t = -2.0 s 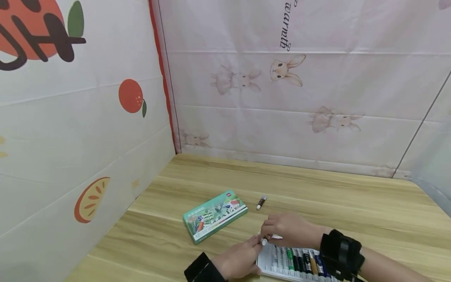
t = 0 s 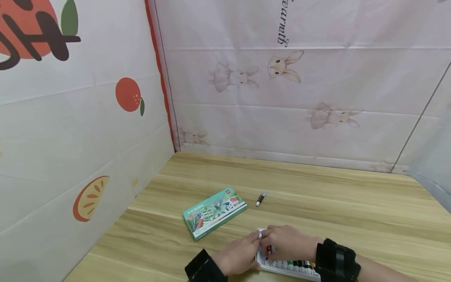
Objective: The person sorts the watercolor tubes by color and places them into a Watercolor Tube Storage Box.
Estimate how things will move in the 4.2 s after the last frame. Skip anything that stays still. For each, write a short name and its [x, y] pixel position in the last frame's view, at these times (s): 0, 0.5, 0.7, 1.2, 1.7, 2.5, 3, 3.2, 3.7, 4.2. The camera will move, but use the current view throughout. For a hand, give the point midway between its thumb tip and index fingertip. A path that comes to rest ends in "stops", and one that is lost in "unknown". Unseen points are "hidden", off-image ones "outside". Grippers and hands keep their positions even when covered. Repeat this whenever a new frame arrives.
dark brown paint tube: [261, 199] [261, 199] [261, 199] [261, 199] [260, 199] [261, 204] [266, 237] [265, 254] stops
right hand: [262, 259] [263, 255] [263, 253] [266, 205] [257, 199] [258, 207] [263, 238] [262, 246] stops

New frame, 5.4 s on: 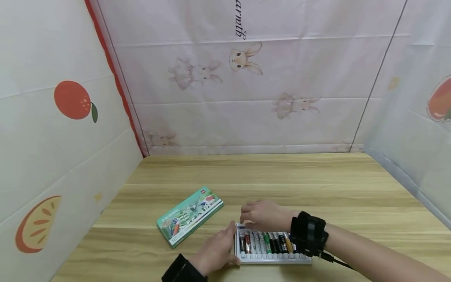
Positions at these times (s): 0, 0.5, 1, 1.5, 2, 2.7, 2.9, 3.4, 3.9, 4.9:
right hand: [241, 226] [236, 236] [235, 236] [238, 238] [235, 243] [236, 241] [237, 243] [239, 238] [244, 237] [278, 240]

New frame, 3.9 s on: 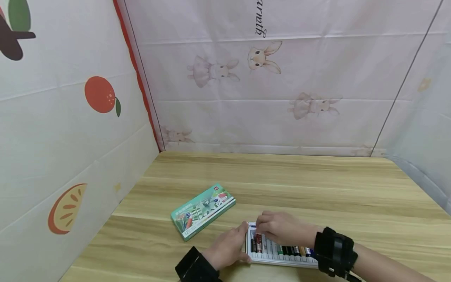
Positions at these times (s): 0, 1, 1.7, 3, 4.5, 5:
green watercolor box sleeve: [203, 211] hidden [223, 225] [247, 227] [246, 227] [258, 226]
white tray of paint tubes: [283, 247] [281, 244] [303, 231] stops
right hand: [256, 235] [290, 242] [316, 234] [305, 232] [320, 229] [317, 229]

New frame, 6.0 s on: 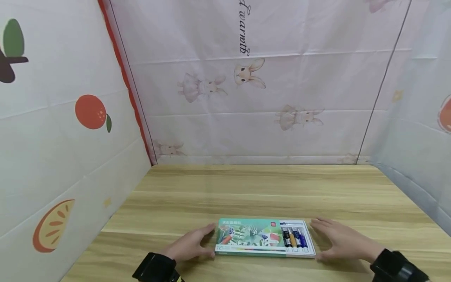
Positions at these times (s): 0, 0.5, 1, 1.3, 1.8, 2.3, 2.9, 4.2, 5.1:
right hand: [307, 239] [303, 239] [300, 237] [294, 243] [293, 245] [290, 244] [289, 242] [303, 243] [293, 241]

